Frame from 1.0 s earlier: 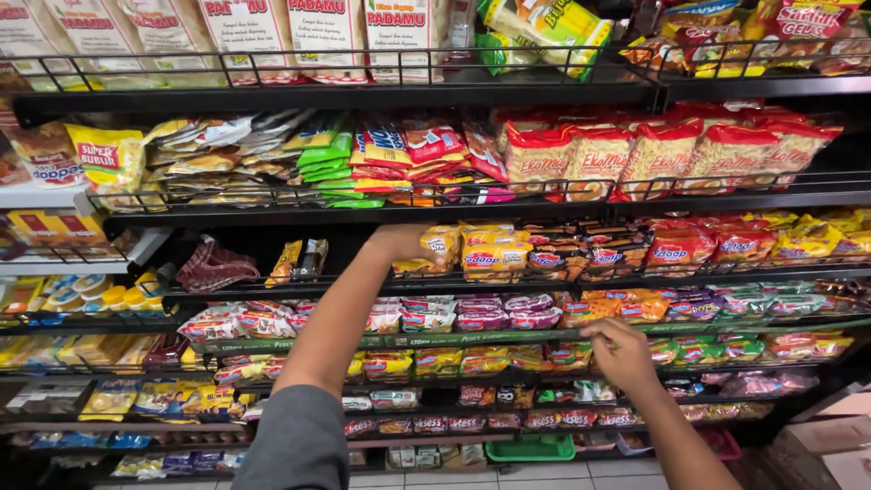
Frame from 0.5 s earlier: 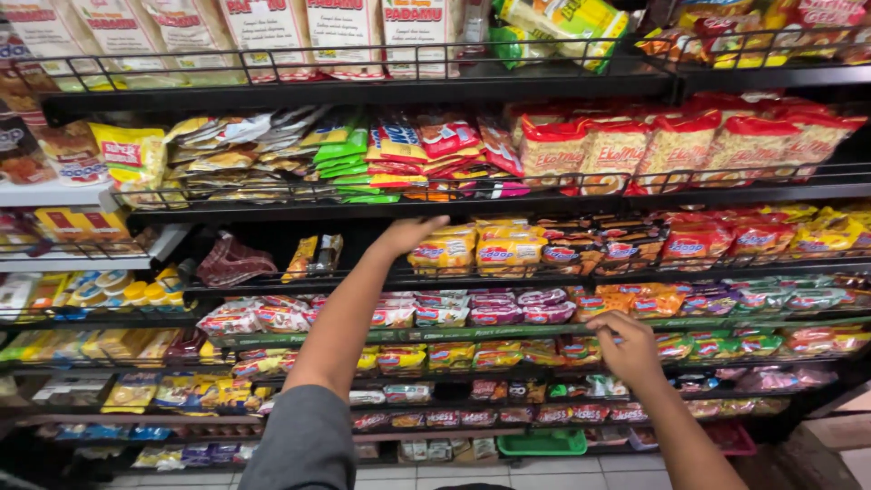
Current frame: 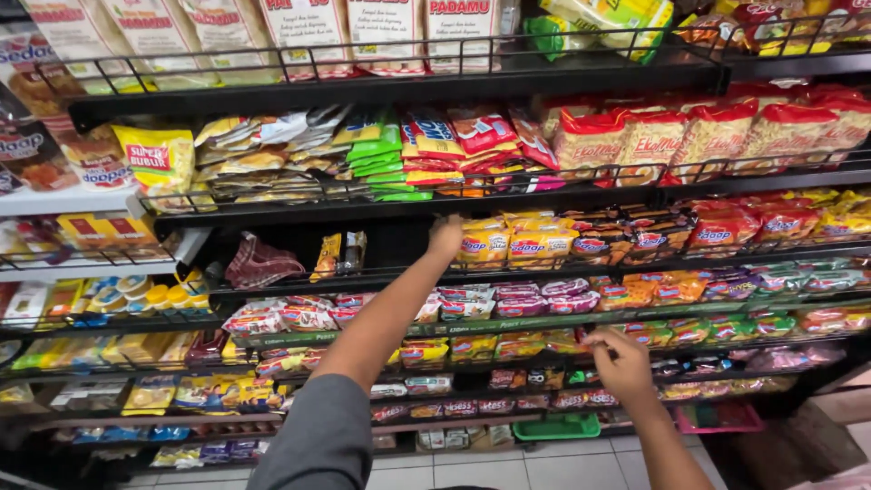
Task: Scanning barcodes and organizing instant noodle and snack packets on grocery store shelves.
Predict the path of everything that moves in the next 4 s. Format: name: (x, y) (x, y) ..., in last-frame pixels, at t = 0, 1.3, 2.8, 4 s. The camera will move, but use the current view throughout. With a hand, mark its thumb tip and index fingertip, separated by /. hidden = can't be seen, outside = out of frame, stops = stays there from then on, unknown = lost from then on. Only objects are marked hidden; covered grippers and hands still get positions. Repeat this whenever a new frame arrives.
yellow instant noodle packet: hidden hidden (387, 232) (415, 227)
left hand: (459, 218)/(456, 218) (430, 213)/(424, 196) (374, 209)/(371, 195) (415, 211)/(407, 181)
right hand: (599, 338)/(591, 336) (622, 314)/(615, 310) (594, 309)/(585, 304) (630, 336)/(621, 334)

